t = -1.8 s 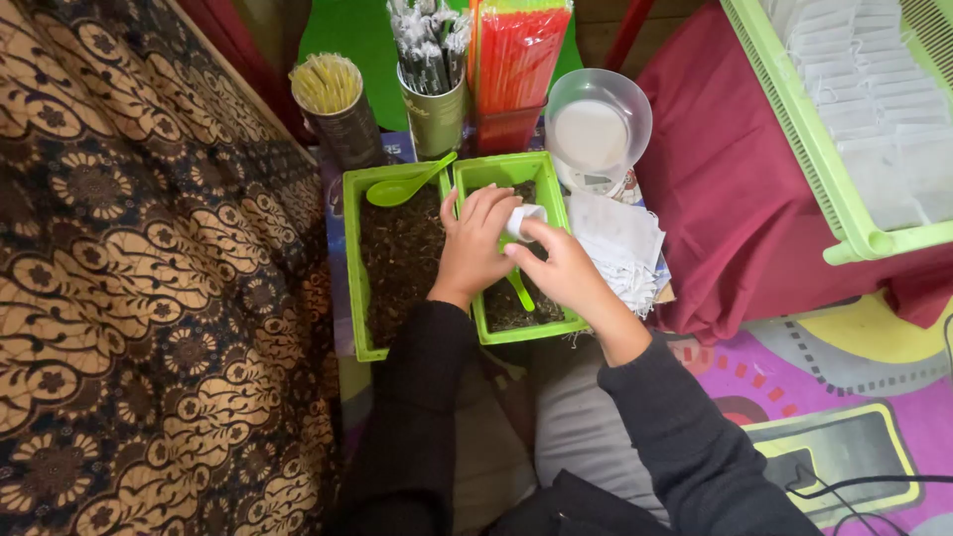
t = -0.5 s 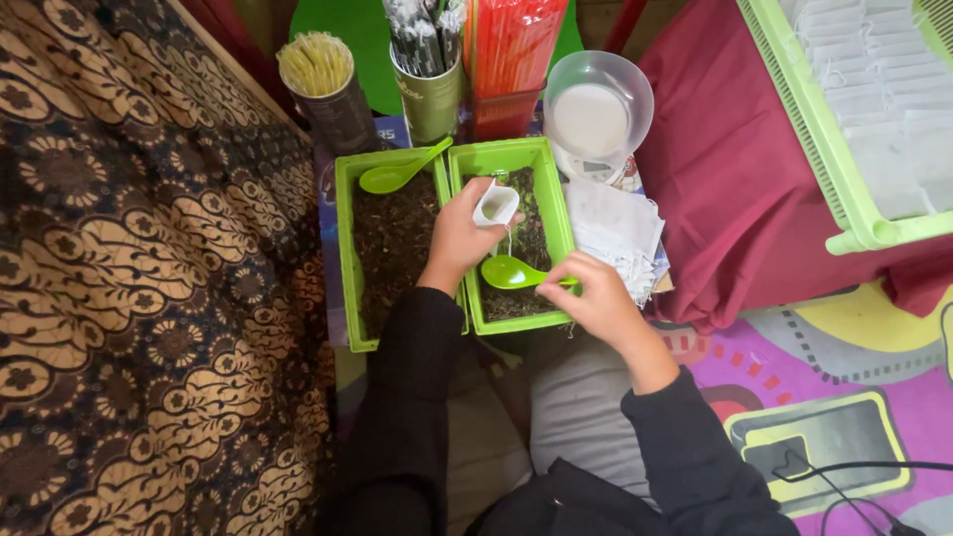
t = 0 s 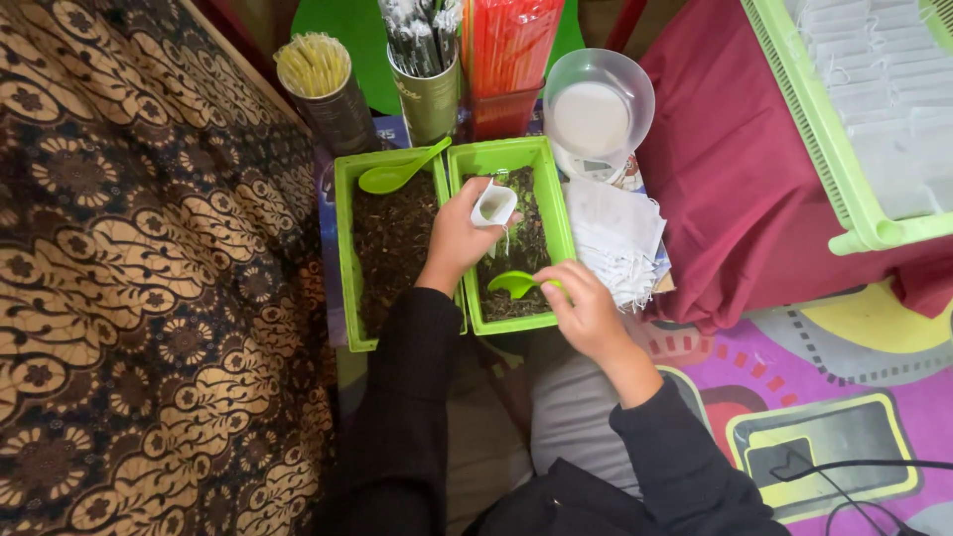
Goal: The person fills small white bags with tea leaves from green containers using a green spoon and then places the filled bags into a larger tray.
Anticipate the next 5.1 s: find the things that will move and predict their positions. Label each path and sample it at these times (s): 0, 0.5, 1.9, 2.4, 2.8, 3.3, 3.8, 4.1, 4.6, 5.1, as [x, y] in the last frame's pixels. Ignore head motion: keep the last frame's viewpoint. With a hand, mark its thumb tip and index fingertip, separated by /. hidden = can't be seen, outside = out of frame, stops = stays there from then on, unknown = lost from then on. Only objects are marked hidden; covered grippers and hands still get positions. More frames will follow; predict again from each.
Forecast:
green plastic spoon: [524, 283] [522, 287] [522, 284] [528, 282] [528, 281] [530, 281] [564, 239] [543, 201] [555, 192] [526, 260]
left hand: [518, 220]/[499, 185] [518, 219]/[499, 184] [509, 215]/[491, 185] [515, 216]/[496, 186] [515, 216]/[495, 185] [515, 219]/[497, 188] [506, 230]/[498, 190] [508, 238]/[503, 196] [516, 225]/[496, 191] [509, 216]/[491, 185]
right hand: [548, 284]/[535, 279] [541, 288]/[527, 281] [556, 273]/[539, 269] [563, 271]/[545, 268] [566, 268]/[548, 265] [569, 267]/[550, 266] [628, 230]/[598, 231] [577, 209]/[561, 201] [594, 233]/[574, 214] [545, 256]/[533, 251]

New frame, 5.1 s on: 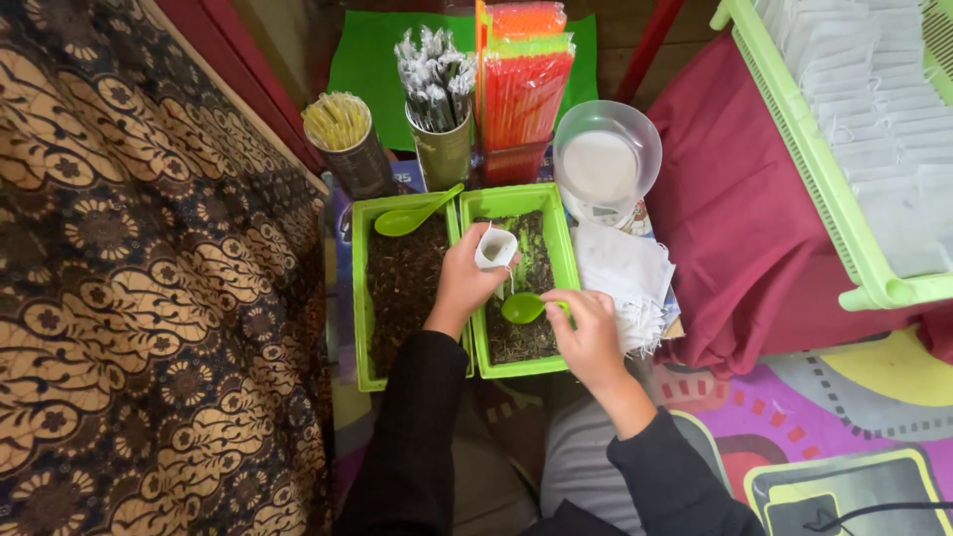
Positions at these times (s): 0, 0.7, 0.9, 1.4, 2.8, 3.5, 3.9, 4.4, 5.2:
green plastic spoon: [533, 307] [534, 312] [559, 297] [578, 245] [528, 328] [581, 257] [539, 254] [600, 275] [549, 327]
right hand: [552, 303]/[540, 298] [563, 301]/[551, 298] [605, 286]/[587, 283] [637, 257]/[621, 248] [548, 323]/[537, 312] [631, 268]/[621, 254] [566, 288]/[555, 267] [623, 289]/[623, 281] [556, 317]/[548, 312]

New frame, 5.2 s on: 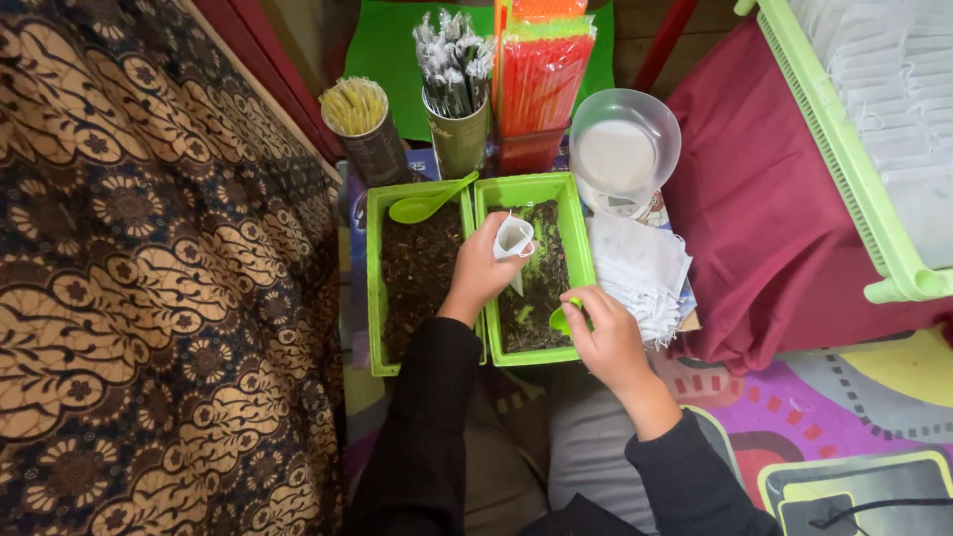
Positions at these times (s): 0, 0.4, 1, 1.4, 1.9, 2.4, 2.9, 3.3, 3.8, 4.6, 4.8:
small white tea bag: [514, 238] [514, 240] [513, 240] [512, 241] [511, 241] [509, 253] [497, 239] [496, 246] [509, 240] stops
green plastic spoon: [563, 316] [565, 313] [563, 314] [563, 315] [599, 288] [551, 238] [590, 265] [560, 295] [563, 300] [537, 248] [580, 249]
left hand: [532, 251]/[518, 221] [534, 252]/[519, 222] [532, 253]/[518, 223] [530, 252]/[517, 223] [529, 252]/[515, 223] [530, 258]/[515, 227] [523, 244]/[502, 221] [504, 236]/[501, 222] [531, 249]/[510, 214] [529, 257]/[510, 212] [524, 248]/[505, 212]
right hand: [570, 306]/[562, 300] [569, 299]/[571, 294] [568, 303]/[571, 298] [568, 303]/[573, 298] [622, 268]/[625, 264] [569, 254]/[560, 251] [617, 280]/[607, 269] [573, 299]/[565, 292] [593, 295]/[578, 288] [549, 280]/[538, 265] [605, 275]/[596, 264]

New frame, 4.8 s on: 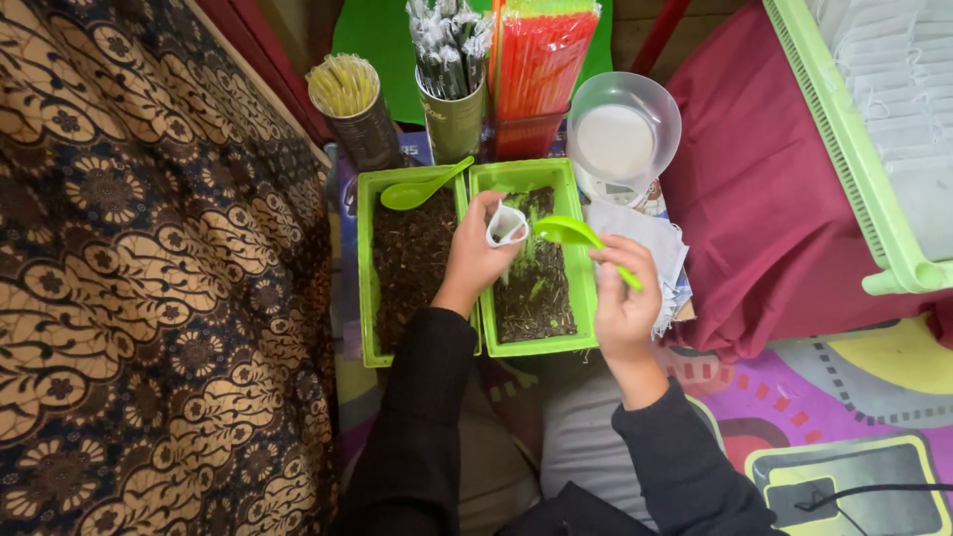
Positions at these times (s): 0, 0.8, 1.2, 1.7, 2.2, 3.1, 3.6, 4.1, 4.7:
small white tea bag: [506, 228] [507, 224] [520, 188] [509, 196] [513, 193] [510, 196] [507, 201] [513, 200] [515, 199]
green plastic spoon: [584, 237] [524, 275] stops
left hand: [524, 235]/[505, 198] [513, 237]/[499, 191] [515, 223]/[503, 202] [510, 220]/[492, 188] [506, 218]/[490, 188] [508, 219]/[492, 190] [511, 219]/[490, 186] [508, 224]/[488, 191] [514, 224]/[495, 187]
right hand: [608, 264]/[600, 252] [510, 248]/[508, 236] [544, 192]/[541, 192] [515, 208]/[519, 194] [511, 220]/[522, 190] [513, 220]/[513, 195] [517, 210]/[516, 197] [529, 201]/[529, 203] [533, 194]/[535, 200]

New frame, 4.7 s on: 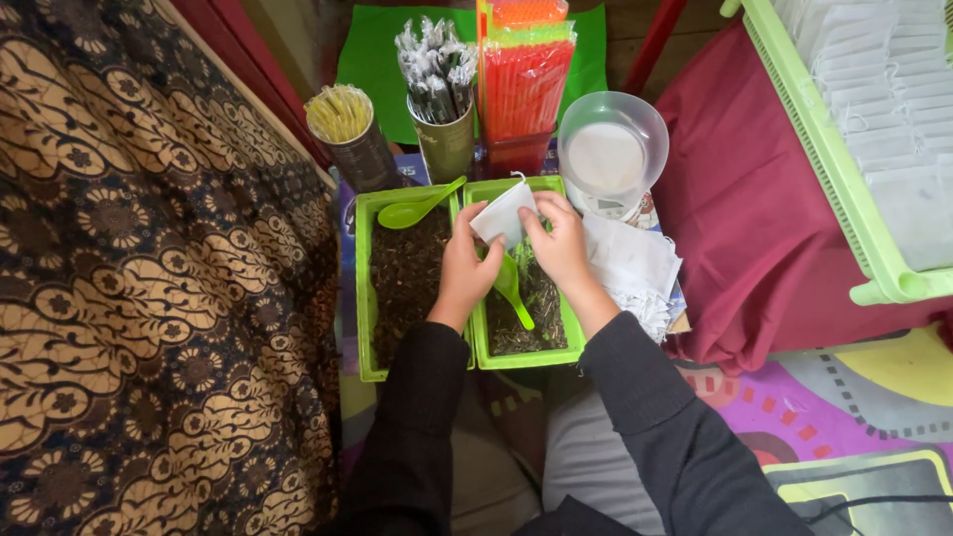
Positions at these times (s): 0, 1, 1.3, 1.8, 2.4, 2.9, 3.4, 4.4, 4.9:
small white tea bag: [505, 214] [502, 198] [501, 199] [503, 199] [520, 189] [542, 210] [561, 252] stops
dark cup of yellow straws: [351, 138] [351, 136] [369, 132] stops
left hand: [503, 239]/[484, 203] [390, 158]/[300, 135] [400, 156]/[336, 125] [407, 158]/[345, 124] [371, 164]/[324, 146] [366, 257]/[359, 241] [359, 275]/[354, 254] [361, 276]/[355, 256] [390, 200]/[325, 146]
right hand: [522, 209]/[524, 215] [524, 204]/[524, 212] [524, 205]/[523, 212] [524, 205]/[523, 212] [538, 197]/[532, 204] [562, 216]/[553, 219] [578, 256]/[563, 259] stops

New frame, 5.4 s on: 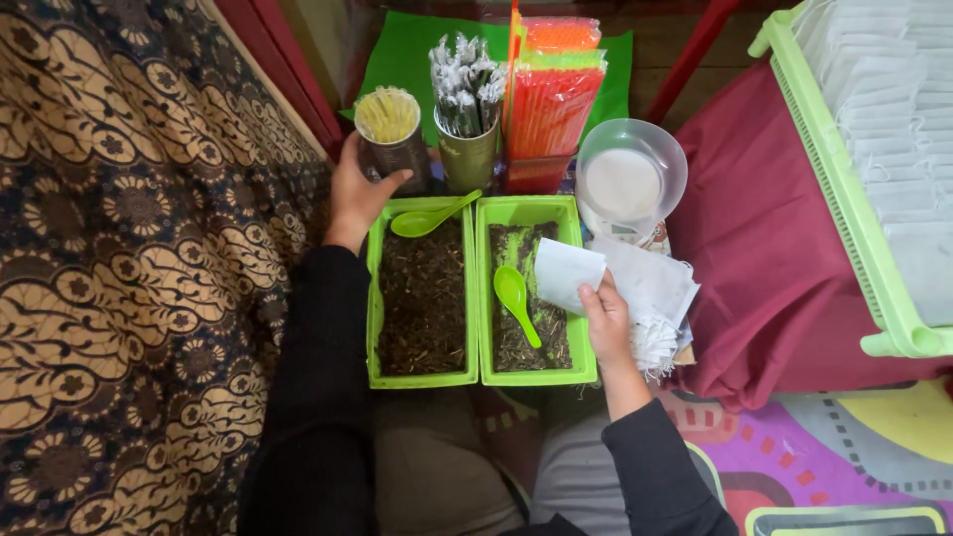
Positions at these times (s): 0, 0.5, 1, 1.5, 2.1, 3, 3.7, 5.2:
small white tea bag: [569, 274] [566, 272] [551, 268] [508, 254] [514, 270] [520, 274] [520, 275] [536, 272]
left hand: [413, 171]/[369, 126] [386, 228]/[365, 212] [392, 250]/[360, 224] [498, 273]/[493, 266] [504, 286]/[499, 274] [509, 293]/[501, 273] [505, 289]/[501, 285] [519, 295]/[507, 286]
right hand: [584, 286]/[569, 286] [583, 283]/[570, 277] [568, 280]/[556, 279] [512, 290]/[522, 275] [516, 287]/[521, 276] [522, 291]/[528, 268] [522, 287]/[529, 272] [548, 273]/[556, 279]

